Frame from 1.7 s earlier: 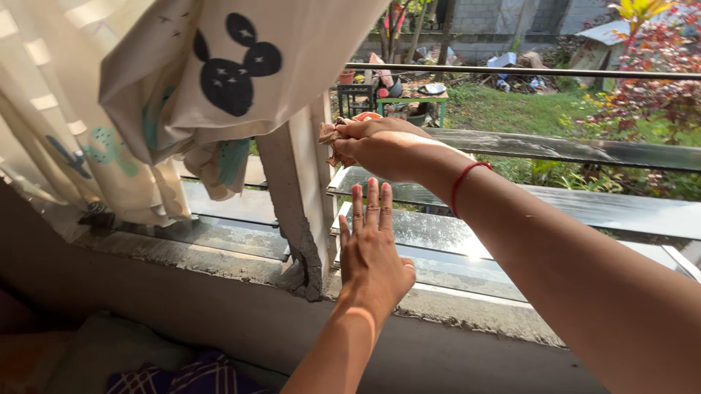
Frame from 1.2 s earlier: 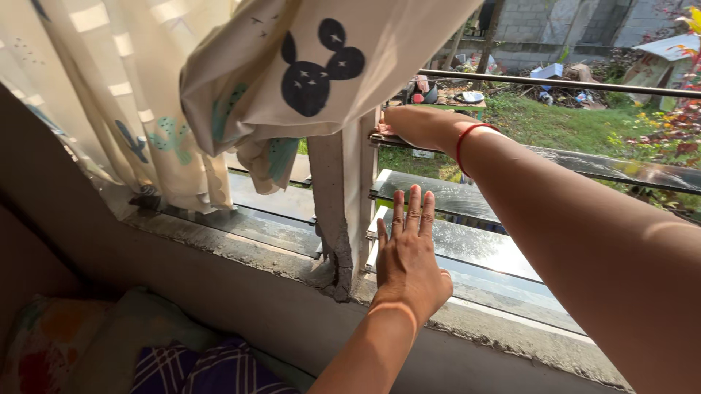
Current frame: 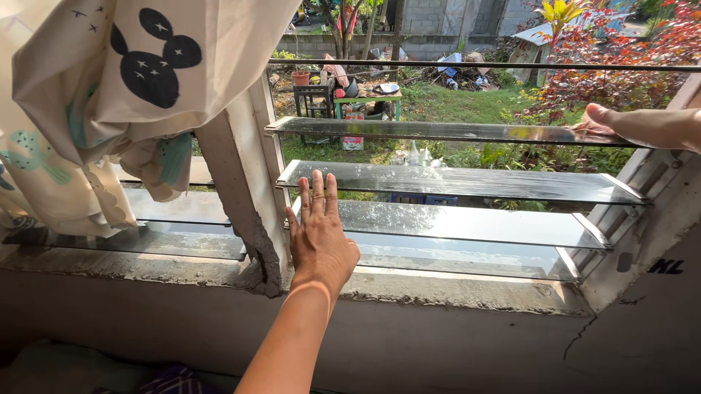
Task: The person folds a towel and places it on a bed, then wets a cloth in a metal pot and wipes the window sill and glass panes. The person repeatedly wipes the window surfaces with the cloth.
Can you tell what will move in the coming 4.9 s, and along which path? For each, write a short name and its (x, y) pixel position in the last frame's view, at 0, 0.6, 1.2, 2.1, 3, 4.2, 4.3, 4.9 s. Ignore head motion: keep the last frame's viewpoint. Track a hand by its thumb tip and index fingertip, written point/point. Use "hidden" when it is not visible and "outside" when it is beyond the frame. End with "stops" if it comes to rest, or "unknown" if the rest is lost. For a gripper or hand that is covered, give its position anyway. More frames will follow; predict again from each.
pinkish-brown cleaning cloth: (589, 127) (643, 127) (486, 150) outside outside hidden hidden hidden
left hand: (345, 244)/(327, 172) (344, 240)/(327, 174) (437, 222)/(426, 196) outside outside outside outside outside
right hand: (596, 115)/(587, 137) (612, 135)/(623, 143) (498, 142)/(478, 147) outside outside outside outside outside

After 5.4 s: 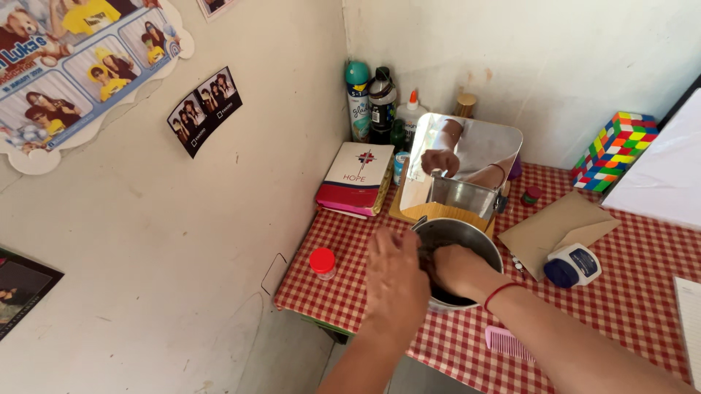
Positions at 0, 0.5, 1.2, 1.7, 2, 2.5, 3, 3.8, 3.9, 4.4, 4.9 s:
pinkish-brown cleaning cloth: (426, 260) (432, 270) (512, 294) (504, 286) (491, 298) (491, 299) (481, 299) (483, 295) (483, 294) (511, 288) (543, 282)
metal pot: (455, 263) (470, 282) (575, 323) (563, 308) (563, 311) (570, 309) stops
pink comb: (510, 344) (510, 344) (510, 344) (510, 344) (510, 344) (510, 344) (554, 385) (604, 327) (607, 324) (670, 388) (670, 388)
left hand: (409, 271)/(411, 243) (424, 281)/(431, 247) (508, 309)/(525, 276) (490, 293)/(510, 266) (486, 293)/(491, 263) (513, 390)/(487, 387) outside outside/(588, 369) (619, 391)/(610, 367) (580, 331)/(572, 328) (569, 304)/(547, 261)
right hand: (429, 266)/(442, 275) (442, 289)/(448, 286) (515, 312)/(506, 311) (509, 298)/(509, 307) (499, 320)/(487, 306) (493, 303)/(502, 310) (487, 307)/(499, 310) (488, 303)/(502, 309) (488, 299)/(499, 305) (494, 316)/(481, 300) (543, 273)/(540, 300)

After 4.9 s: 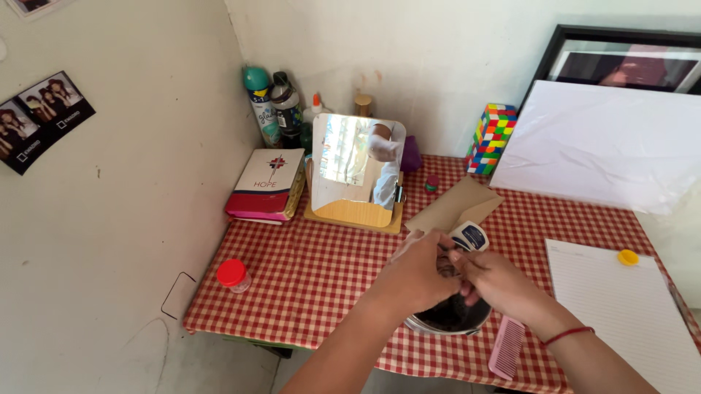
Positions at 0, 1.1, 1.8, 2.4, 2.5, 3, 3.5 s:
pinkish-brown cleaning cloth: (448, 265) (419, 288) hidden hidden hidden (442, 281) hidden
metal pot: (447, 298) (445, 283) (450, 287) (451, 280) (450, 279) (446, 286) (446, 286)
left hand: (462, 280)/(445, 245) (400, 280)/(395, 248) (429, 270)/(433, 246) (431, 275)/(434, 259) (430, 275)/(434, 257) (445, 288)/(431, 256) (416, 277)/(413, 243)
right hand: (450, 257)/(453, 282) (413, 301)/(422, 311) (420, 288)/(422, 287) (416, 293)/(418, 279) (418, 292)/(421, 282) (428, 265)/(423, 273) (423, 265)/(427, 282)

